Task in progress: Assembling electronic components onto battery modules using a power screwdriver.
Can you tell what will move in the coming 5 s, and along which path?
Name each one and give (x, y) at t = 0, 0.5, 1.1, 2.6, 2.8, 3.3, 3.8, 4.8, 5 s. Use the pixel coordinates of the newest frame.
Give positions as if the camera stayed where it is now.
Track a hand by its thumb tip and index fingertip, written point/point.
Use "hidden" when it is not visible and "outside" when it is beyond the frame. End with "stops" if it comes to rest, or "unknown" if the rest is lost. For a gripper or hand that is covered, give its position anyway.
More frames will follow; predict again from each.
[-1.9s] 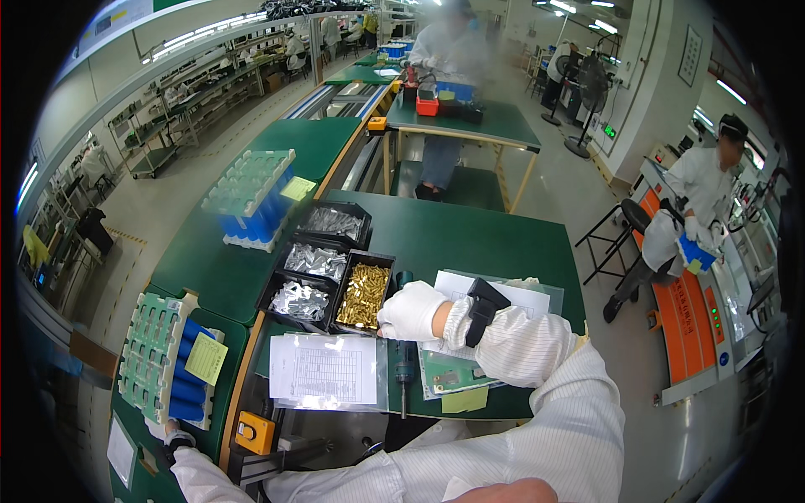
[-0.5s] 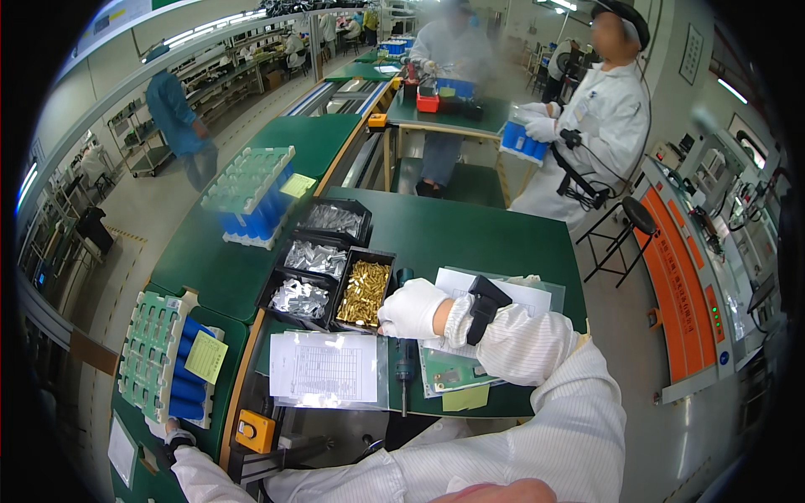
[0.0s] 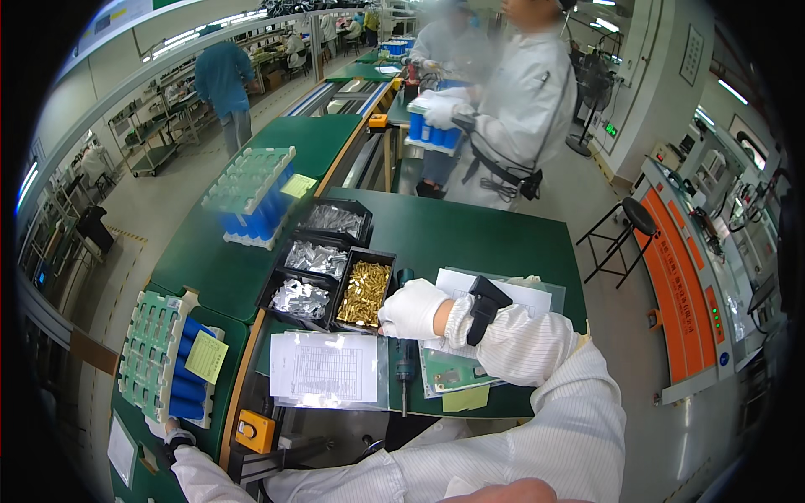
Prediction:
left hand: (156, 405)/(151, 406) (154, 405)/(145, 404) (153, 402)/(147, 403) (157, 397)/(159, 396) (157, 399)/(160, 404) (158, 398)/(159, 402) (182, 406)/(182, 405) unknown
right hand: (384, 331)/(398, 325) (384, 331)/(397, 324) (384, 331)/(397, 325) (391, 326)/(402, 320) (392, 323)/(401, 318) (396, 318)/(400, 315) (388, 337)/(394, 326) (372, 477)/(364, 449) outside

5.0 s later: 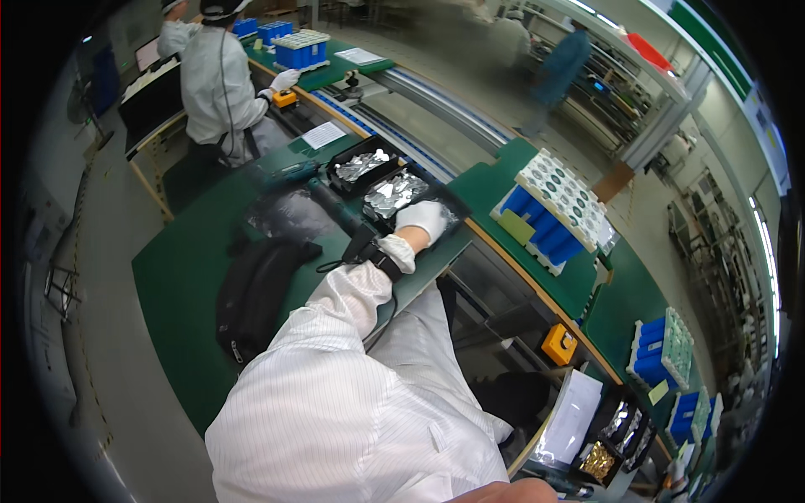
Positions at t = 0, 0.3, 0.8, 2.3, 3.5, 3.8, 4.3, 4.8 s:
black pen: hidden hidden hidden (615, 240) (582, 277) (565, 288) (553, 258) hidden
black pen cap: hidden hidden hidden (529, 297) (532, 285) (535, 289) (524, 264) hidden
left hand: (445, 218)/(439, 213) (431, 212)/(427, 211) (429, 203)/(425, 199) (528, 298)/(528, 303) (528, 288)/(533, 285) (532, 292)/(533, 294) (518, 267)/(521, 260) (433, 229)/(435, 214)
right hand: outside outside (435, 397)/(425, 371) (612, 233)/(610, 233) (581, 268)/(577, 277) (557, 278)/(557, 285) (611, 270)/(602, 269) (583, 237)/(572, 230)

